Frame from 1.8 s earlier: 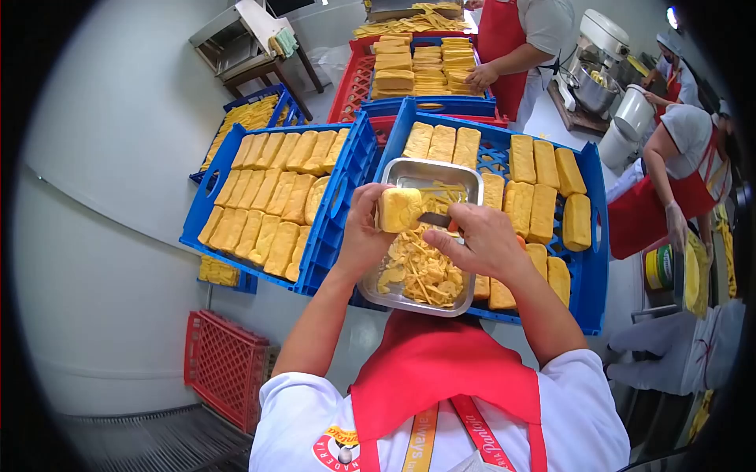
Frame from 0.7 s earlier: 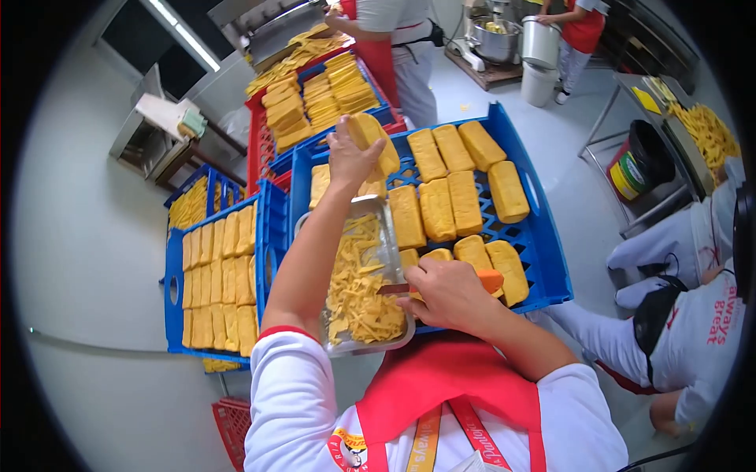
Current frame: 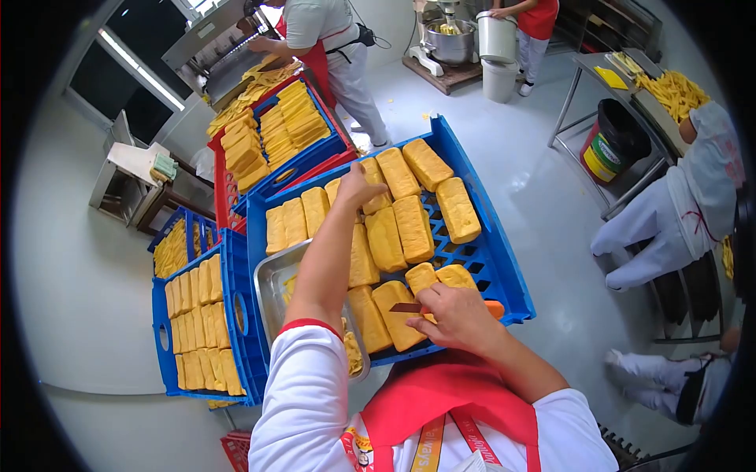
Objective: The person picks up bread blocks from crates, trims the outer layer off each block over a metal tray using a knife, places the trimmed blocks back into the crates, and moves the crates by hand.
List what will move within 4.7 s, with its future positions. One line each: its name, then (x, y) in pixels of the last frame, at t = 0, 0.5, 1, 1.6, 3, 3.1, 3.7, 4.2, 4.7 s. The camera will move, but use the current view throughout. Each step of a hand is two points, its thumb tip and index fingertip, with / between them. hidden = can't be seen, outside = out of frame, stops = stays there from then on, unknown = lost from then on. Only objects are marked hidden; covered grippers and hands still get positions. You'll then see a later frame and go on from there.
orange-handled knife: (446, 309) (375, 279) (289, 323) (298, 321) (285, 319) (286, 320) (285, 314) (286, 311) (312, 324)
yellow bread block: (372, 185) (312, 253) (269, 320) (263, 317) (255, 322) (253, 321) (265, 317) (263, 318) (256, 309)
left hand: (386, 187)/(360, 169) (287, 241)/(307, 238) (242, 310)/(260, 300) (276, 330)/(248, 307) (268, 328)/(254, 319) (270, 329)/(259, 319) (272, 323)/(242, 313) (273, 322)/(242, 315) (264, 319)/(233, 307)
right hand: (409, 322)/(429, 309) (355, 275)/(379, 279) (268, 340)/(297, 323) (291, 364)/(310, 324) (268, 354)/(301, 320) (267, 355)/(303, 321) (271, 320)/(304, 318) (268, 320)/(296, 323) (283, 352)/(314, 328)

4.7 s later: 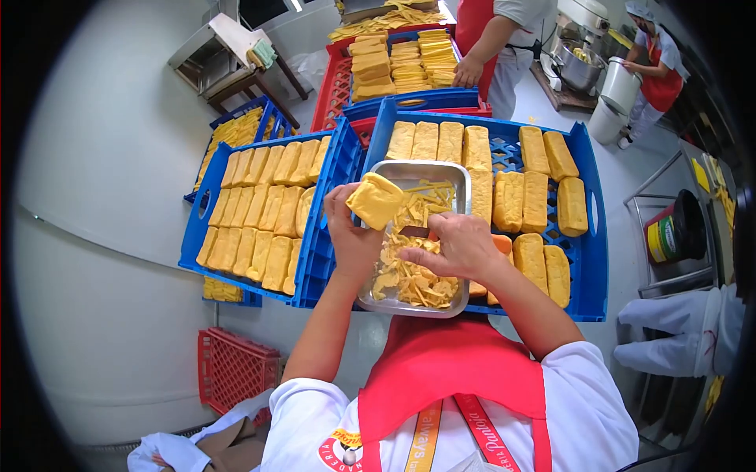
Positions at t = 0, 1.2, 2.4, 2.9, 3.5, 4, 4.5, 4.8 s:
orange-handled knife: (446, 237) (580, 265) (430, 230) (487, 255) (617, 297) (596, 280) (456, 229) (429, 219)
yellow bread block: (376, 201) (501, 148) stops
yellow bread block: (535, 202) (554, 203) (371, 233) (420, 180) (539, 209) stops
yellow bread block: (534, 150) (534, 150) (534, 150) (534, 150) (532, 144) (530, 137) (392, 217) (393, 226)
left hand: (382, 214)/(360, 185) (555, 211)/(535, 184) (361, 245)/(377, 212) (425, 186)/(399, 137) (562, 170)/(543, 156) (537, 135)/(509, 130) (361, 207)/(386, 211) (374, 228)/(386, 217)
right hand: (404, 254)/(438, 244) (564, 267)/(573, 266) (406, 233)/(433, 235) (458, 272)/(484, 256) (605, 277)/(602, 282) (601, 245)/(585, 254) (443, 229)/(462, 234) (422, 226)/(442, 232)

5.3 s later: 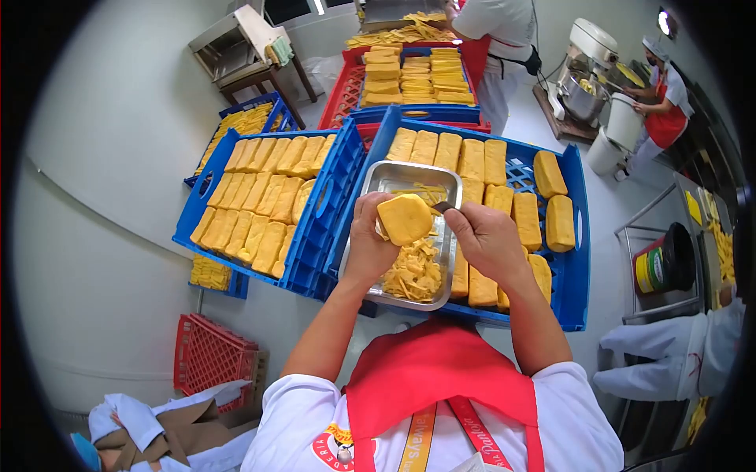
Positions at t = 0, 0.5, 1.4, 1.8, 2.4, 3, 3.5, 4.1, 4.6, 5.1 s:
orange-handled knife: (452, 212) (448, 225) (441, 215) (422, 225) (430, 214) (553, 260) (588, 277) (522, 220) (449, 213) (437, 226)
yellow bread block: (405, 218) (412, 223) (386, 217) (379, 215) (375, 210) (518, 153) (517, 166) stops
yellow bread block: (549, 173) (549, 173) (549, 173) (549, 173) (549, 173) (549, 173) (549, 176) (454, 177) (403, 213) (391, 204)
left hand: (406, 230)/(393, 201) (402, 230)/(402, 203) (370, 223)/(377, 200) (370, 221)/(377, 203) (362, 223)/(357, 193) (529, 164)/(507, 125) (541, 188)/(564, 178) (463, 202)/(458, 163) (410, 232)/(402, 192) (396, 219)/(389, 187)
right hand: (449, 212)/(463, 228) (431, 226)/(448, 237) (410, 235)/(446, 233) (395, 233)/(419, 245) (416, 212)/(436, 220) (538, 256)/(549, 267) (579, 272)/(578, 282) (523, 218)/(518, 234) (430, 205)/(447, 218) (413, 237)/(438, 237)

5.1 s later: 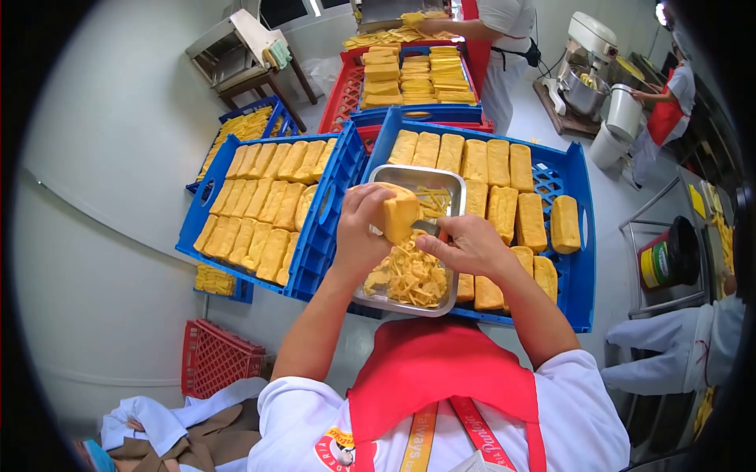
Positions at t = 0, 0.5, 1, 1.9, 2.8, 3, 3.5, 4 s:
orange-handled knife: (442, 232) (424, 234) (438, 245) (451, 243) (580, 307) (596, 312) (619, 304) (595, 329)
yellow bread block: (395, 211) (377, 217) (362, 205) (377, 210) (548, 160) (551, 176) (544, 174) (544, 174)
left hand: (399, 226)/(392, 195) (396, 230)/(394, 214) (348, 189)/(363, 188) (363, 194)/(373, 195) (560, 160)/(541, 131) (563, 178)/(553, 155) (558, 238)/(572, 224) (508, 340)/(516, 324)
right hand: (418, 245)/(443, 243) (393, 238)/(423, 255) (417, 267)/(445, 251) (399, 256)/(423, 249) (557, 303)/(573, 307) (583, 313)/(593, 318) (607, 302)/(612, 312) (569, 333)/(589, 308)

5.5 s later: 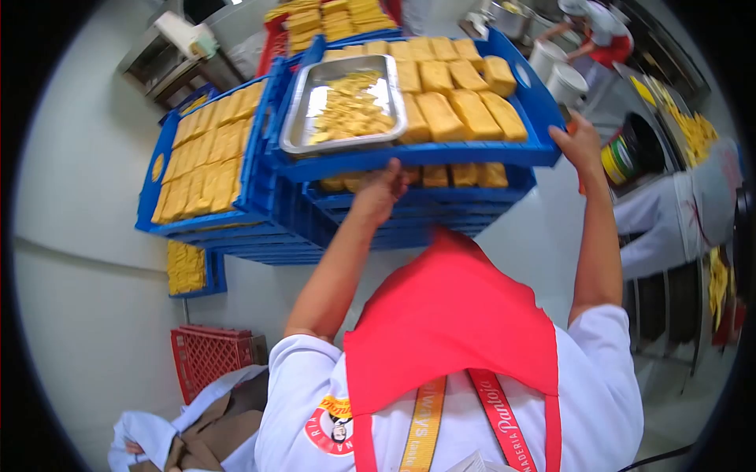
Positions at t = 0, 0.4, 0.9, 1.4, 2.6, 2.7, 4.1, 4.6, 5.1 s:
orange-handled knife: (573, 132) (560, 147) (414, 98) (415, 115) (212, 145) (210, 145) (181, 155) stops
metal tray of trimmings: (345, 104) (345, 104) (348, 118) (354, 119) (200, 168) (199, 168) stops
blue plastic crate: (416, 104) (418, 113) (392, 96) stops
yellow bread block: (161, 204) (161, 204) (161, 204) (161, 204) (165, 197) (160, 201) (169, 154) (164, 155) (171, 156)
left hand: (395, 159)/(398, 167) (386, 218)/(388, 214) (268, 226)/(267, 216) (218, 148)/(212, 140) (167, 202)/(160, 187) (163, 199)/(156, 184) (175, 164)/(166, 148) (172, 164)/(166, 151) (165, 149)/(174, 147)
right hand: (552, 126)/(563, 109) (542, 148)/(550, 134) (398, 108)/(422, 110) (387, 105)/(394, 102) (202, 156)/(219, 153) (197, 150)/(220, 149) (168, 158)/(189, 167) (164, 167)/(188, 170) (172, 163)/(191, 165)

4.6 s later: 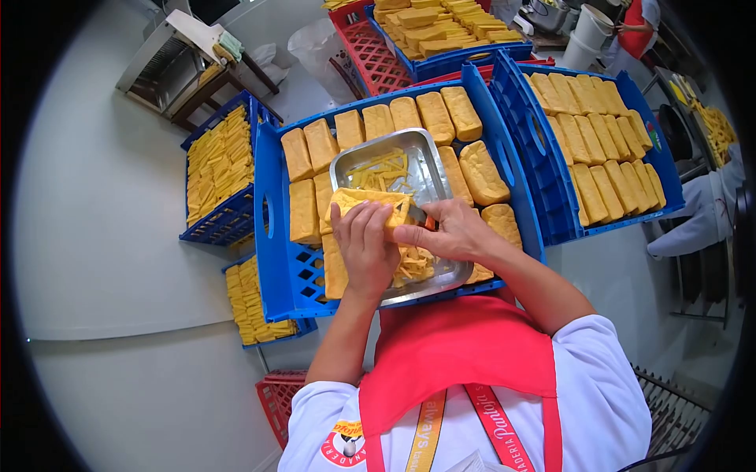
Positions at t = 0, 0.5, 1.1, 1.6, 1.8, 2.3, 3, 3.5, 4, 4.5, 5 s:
orange-handled knife: (428, 221) (441, 222) (444, 202) (433, 200) (432, 214) (428, 217) (416, 224) (412, 221) (405, 210) (419, 204) (398, 233)
yellow bread block: (370, 212) (367, 209) (386, 218) (374, 209) (373, 211) (369, 225) (378, 228) (363, 220) (369, 214) (355, 215) (362, 218)
left hand: (388, 227)/(388, 207) (358, 198)/(353, 190) (365, 198)/(391, 196) (367, 210)/(370, 196) (369, 211)/(371, 197) (361, 214)/(365, 206) (368, 218)/(379, 210) (341, 203)/(368, 200) (344, 215)/(362, 198) (322, 223)/(344, 206) (344, 225)/(367, 206)
right hand: (397, 238)/(430, 236) (424, 232)/(446, 231) (420, 218)/(450, 207) (401, 244)/(439, 205) (401, 245)/(437, 220) (414, 228)/(436, 235) (405, 225)/(422, 238) (404, 229)/(428, 233) (400, 212)/(422, 219) (392, 244)/(430, 214) (374, 263)/(406, 232)

